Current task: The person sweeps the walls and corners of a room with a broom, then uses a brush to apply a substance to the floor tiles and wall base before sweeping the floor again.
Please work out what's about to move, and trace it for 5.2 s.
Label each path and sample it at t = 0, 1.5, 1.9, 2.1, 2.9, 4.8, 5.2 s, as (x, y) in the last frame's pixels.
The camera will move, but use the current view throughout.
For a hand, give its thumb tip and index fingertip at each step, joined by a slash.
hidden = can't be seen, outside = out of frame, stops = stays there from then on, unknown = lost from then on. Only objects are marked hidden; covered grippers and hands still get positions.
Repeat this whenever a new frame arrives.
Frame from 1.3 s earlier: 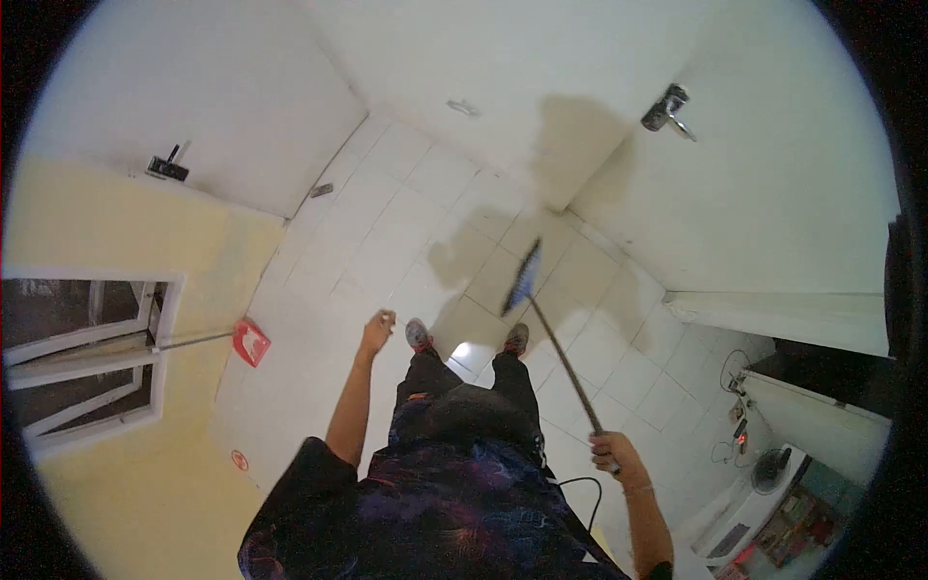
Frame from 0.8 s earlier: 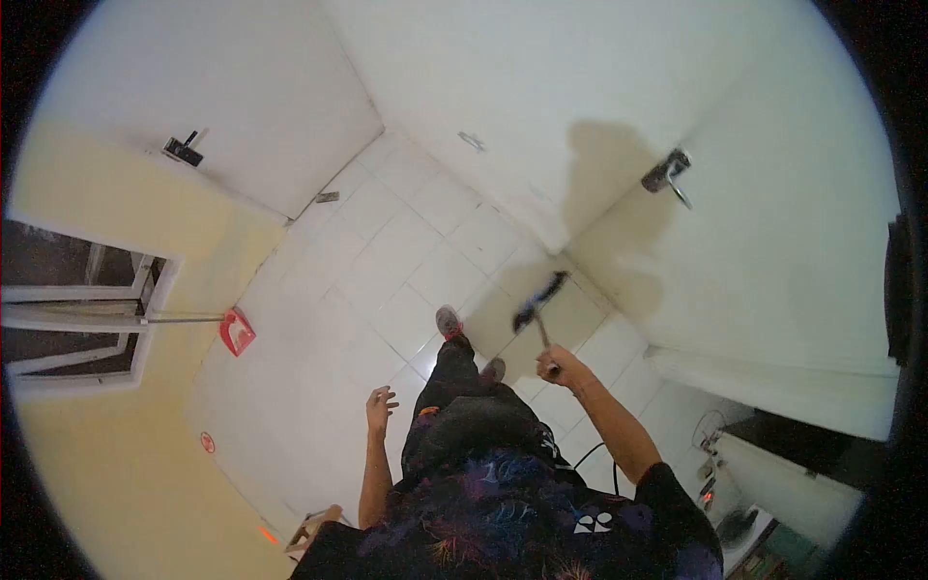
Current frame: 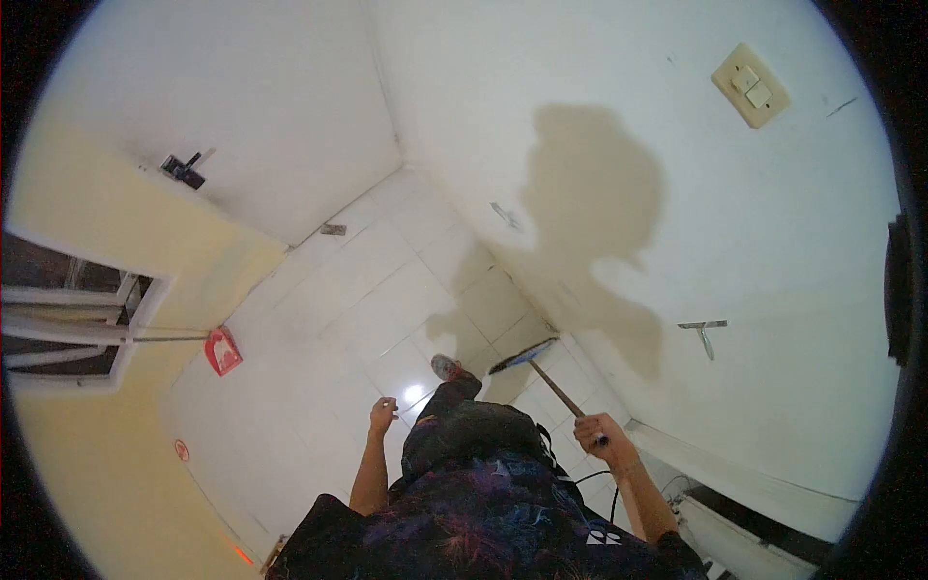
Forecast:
broom with blue head and black bristles: (550, 383) (435, 247) (463, 289) (425, 245) (385, 186) (348, 174) (346, 170)
left hand: (395, 399)/(395, 401) (370, 391)/(372, 395) (370, 375)/(371, 378) (364, 369)/(366, 373) (345, 327)/(347, 334) (261, 302)/(266, 306) (255, 291)/(260, 296)
right hand: (582, 415)/(589, 419) (474, 297)/(482, 304) (486, 309)/(500, 314) (425, 266)/(434, 268) (395, 214)/(400, 215) (362, 198)/(368, 200) (356, 198)/(363, 201)

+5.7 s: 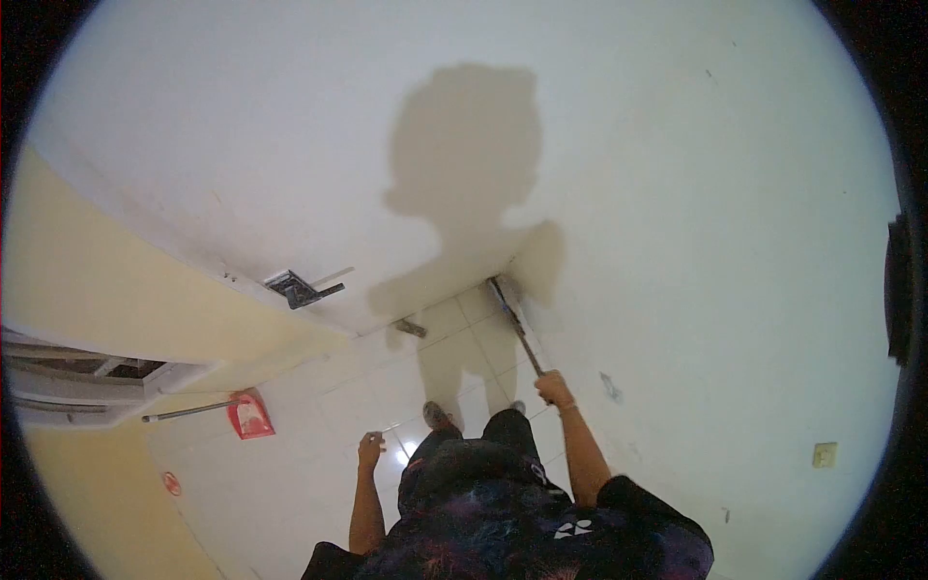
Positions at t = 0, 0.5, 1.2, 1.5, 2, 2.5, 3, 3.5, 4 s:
broom with blue head and black bristles: (522, 338) (527, 348) (524, 353) (522, 341) (542, 344) (546, 352) (539, 342) (538, 345) (526, 408)
left hand: (380, 431)/(380, 433) (375, 421)/(377, 422) (375, 424)/(375, 426) (375, 423)/(375, 424) (374, 417)/(374, 418) (377, 400)/(376, 402) (385, 400)/(385, 400) (379, 413)/(378, 412) (379, 437)/(378, 437)
right hand: (536, 387)/(541, 390) (536, 393)/(537, 395) (529, 407)/(533, 404) (515, 386)/(520, 385) (529, 398)/(534, 392) (520, 400)/(527, 397) (515, 383)/(520, 381) (522, 390)/(528, 388) (584, 420)/(582, 420)

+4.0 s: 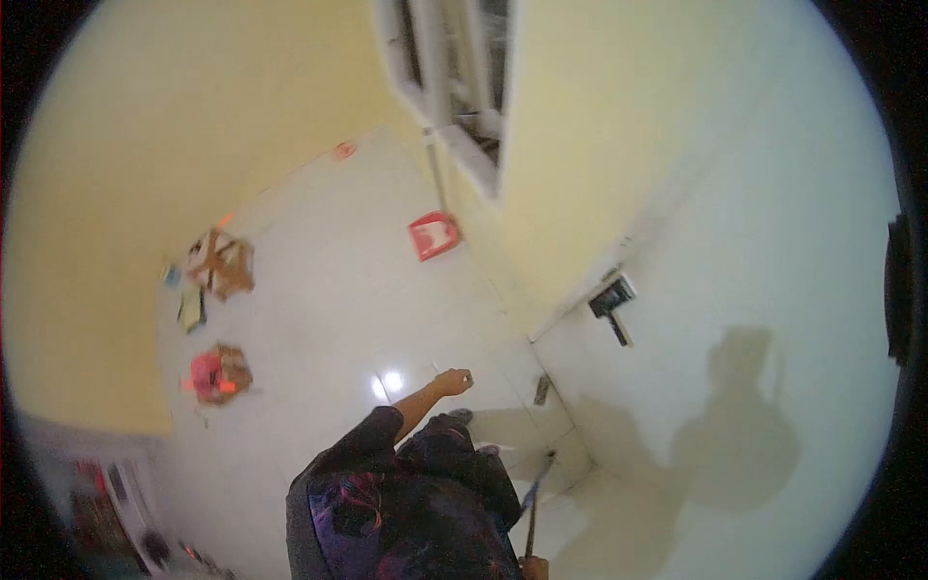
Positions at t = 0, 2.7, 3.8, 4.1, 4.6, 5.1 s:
broom with blue head and black bristles: (532, 515) (231, 373) (219, 495) (368, 495) (506, 489) (502, 464)
small paintbrush with red-tipped handle: hidden (200, 424) (243, 563) (369, 567) (505, 570) (465, 563)
left hand: (471, 385)/(467, 382) (203, 423)/(202, 425) (238, 546)/(254, 546) (346, 560)/(361, 551) (482, 489)/(469, 490) (537, 438)/(535, 423)
right hand: (523, 563)/(522, 562) (199, 430)/(201, 437) (228, 555)/(235, 546) (357, 561)/(346, 559) outside/(502, 579) (459, 572)/(461, 569)

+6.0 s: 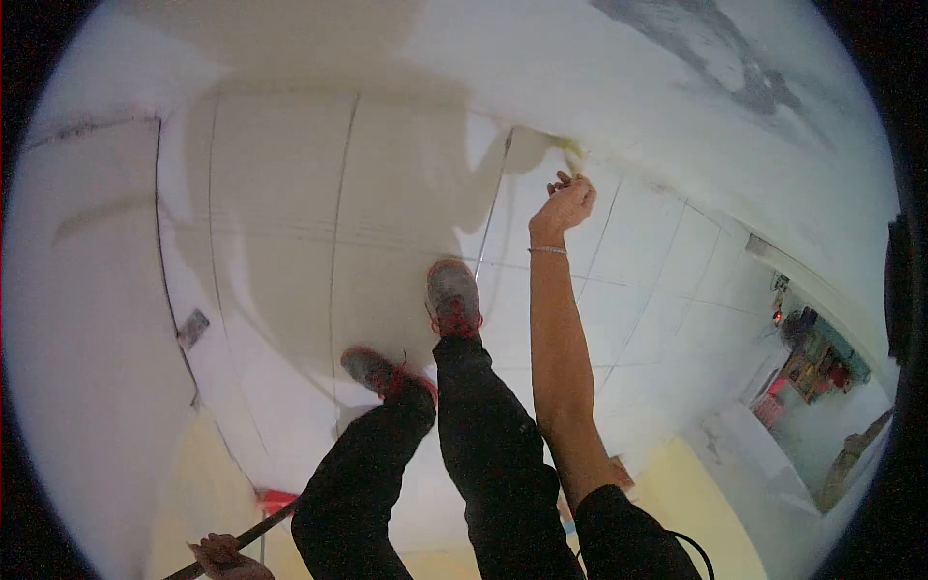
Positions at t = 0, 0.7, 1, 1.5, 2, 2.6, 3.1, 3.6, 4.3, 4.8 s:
broom with blue head and black bristles: (261, 528) (163, 404) (173, 447) (165, 485) (174, 503) (191, 505) (208, 488) (205, 507) (200, 498) (189, 498)
small paintbrush with red-tipped handle: (574, 165) (418, 146) (401, 134) (375, 142) (441, 160) (551, 183) (590, 173) (597, 184) (356, 125) (302, 131)
left hand: (193, 552)/(199, 539) (85, 398)/(79, 364) (91, 464)/(81, 434) (97, 521)/(81, 500) (117, 550)/(98, 535) (122, 560)/(117, 547) (120, 554)/(126, 547) (124, 575)/(130, 559) (159, 539)/(129, 518) (172, 551)/(144, 526)
right hand: (582, 179)/(574, 175) (429, 162)/(422, 166) (389, 142)/(384, 146) (377, 156)/(370, 162) (430, 178)/(425, 177) (541, 198)/(535, 194) (575, 183)/(580, 175) (590, 191)/(588, 185) (339, 154)/(336, 146) (299, 162)/(296, 153)

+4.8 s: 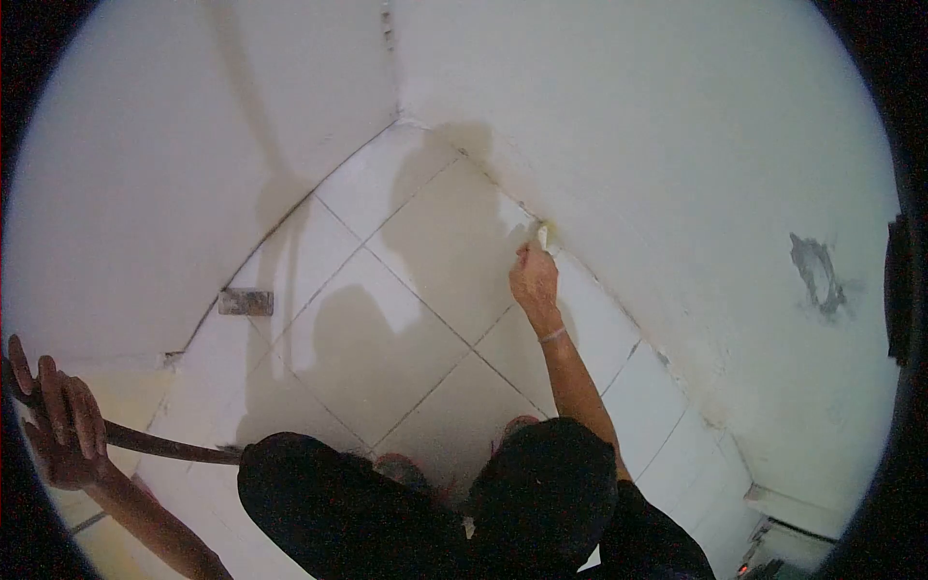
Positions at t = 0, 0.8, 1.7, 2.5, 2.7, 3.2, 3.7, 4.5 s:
broom with blue head and black bristles: (145, 442) (138, 379) (112, 398) (116, 412) (114, 416) (146, 448) (129, 439) (137, 444)
small paintbrush with red-tipped handle: (539, 239) (480, 179) (396, 121) (383, 130) (384, 135) (393, 132) (407, 118) (410, 124)
right hand: (517, 260)/(519, 251) (458, 160)/(468, 156) (391, 123)/(395, 113) (379, 137)/(382, 130) (388, 142)/(389, 137) (402, 150)/(399, 150) (401, 131)/(404, 134) (411, 149)/(406, 147)

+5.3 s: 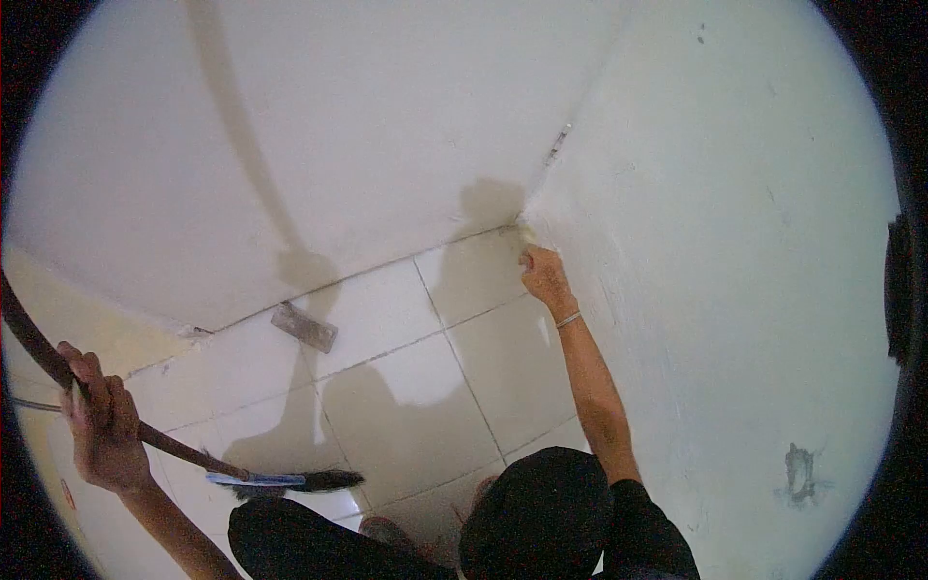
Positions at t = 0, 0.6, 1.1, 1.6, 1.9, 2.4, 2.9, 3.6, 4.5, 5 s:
broom with blue head and black bristles: (167, 444) (163, 444) (164, 445) (163, 443) (167, 451) (174, 454) (171, 456) (170, 469) stops
small paintbrush with red-tipped handle: (529, 244) (533, 234) (519, 237) (535, 243) (525, 246) (548, 262) (521, 225) (550, 269) (499, 281) (509, 282)
left hand: (75, 393)/(69, 345) (76, 392)/(70, 344) (77, 389)/(71, 341) (77, 382)/(73, 334) (86, 402)/(75, 339) (76, 418)/(63, 363) (83, 418)/(80, 404) (84, 414)/(78, 407) (79, 440)/(73, 417) (76, 458)/(58, 411)
right hand: (524, 262)/(523, 259) (530, 254)/(527, 248) (515, 255)/(513, 253) (528, 259)/(526, 256) (526, 258)/(525, 259) (535, 241)/(537, 243) (521, 231)/(523, 228) (546, 263)/(549, 261) (508, 273)/(502, 277) (515, 276)/(516, 278)

